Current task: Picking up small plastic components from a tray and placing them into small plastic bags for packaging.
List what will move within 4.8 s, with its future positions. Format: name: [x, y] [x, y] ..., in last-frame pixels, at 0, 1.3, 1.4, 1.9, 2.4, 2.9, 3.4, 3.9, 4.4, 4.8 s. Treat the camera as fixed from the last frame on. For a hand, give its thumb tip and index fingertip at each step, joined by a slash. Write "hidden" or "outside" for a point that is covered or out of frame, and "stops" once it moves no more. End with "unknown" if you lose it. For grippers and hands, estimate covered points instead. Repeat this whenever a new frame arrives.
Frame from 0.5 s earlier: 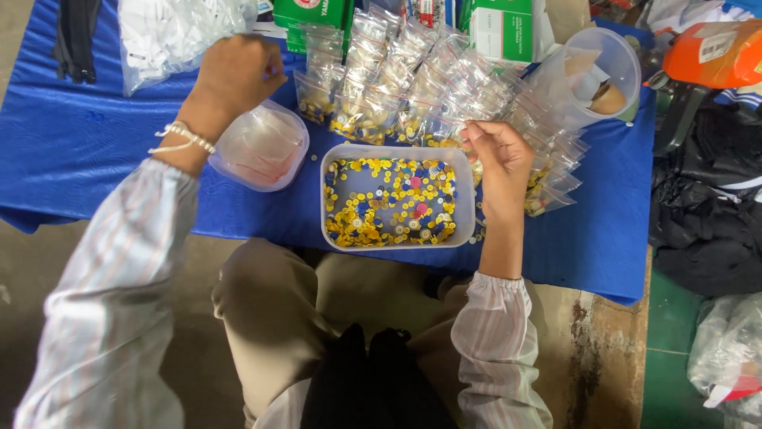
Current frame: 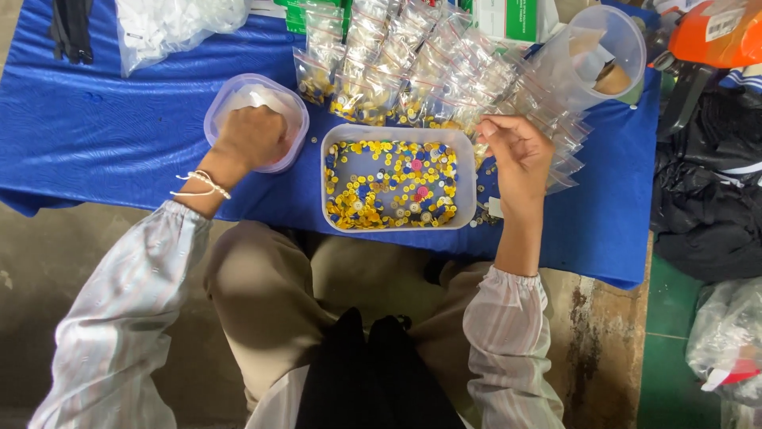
small clear zip bag: hidden [433, 97] [430, 96] [401, 109] [441, 108] [423, 142] [400, 120] [374, 100] [385, 118] [381, 118]
left hand: [283, 139]/[275, 137] [422, 129]/[421, 115] [419, 134]/[422, 112] [422, 142]/[429, 142] [387, 85]/[389, 83] [420, 164]/[425, 136] [414, 137]/[404, 105] [394, 123]/[376, 72] [395, 140]/[389, 102] [389, 142]/[387, 100]
right hand: [484, 123]/[483, 115] [438, 135]/[428, 124] [441, 132]/[433, 124] [431, 137]/[424, 135] [458, 127]/[453, 125] [421, 153]/[423, 140] [443, 131]/[439, 122] [421, 190]/[424, 184] [370, 190]/[362, 185] [368, 187]/[368, 189]

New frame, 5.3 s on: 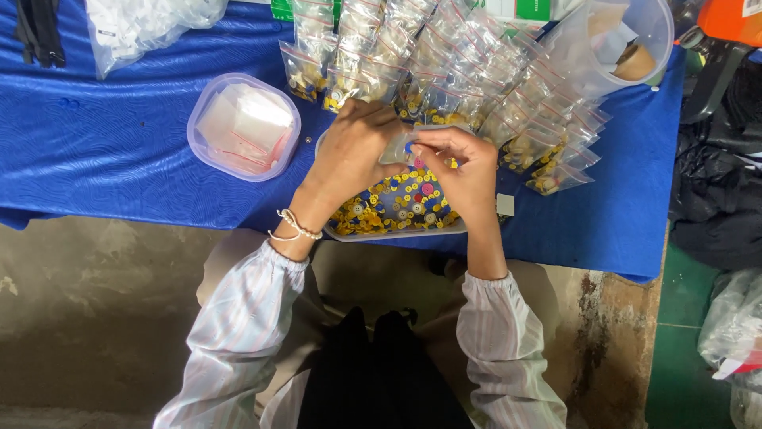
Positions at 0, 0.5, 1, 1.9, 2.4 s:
small clear zip bag: [396, 147] [355, 106] [362, 115] [370, 123] [372, 126]
left hand: [400, 168]/[400, 138] [371, 135]/[359, 88] [375, 143]/[367, 94] [377, 152]/[373, 104] [378, 153]/[375, 106]
right hand: [414, 148]/[414, 130] [374, 184]/[371, 182] [368, 191]/[366, 195] [396, 169]/[393, 172] [379, 214]/[380, 207]

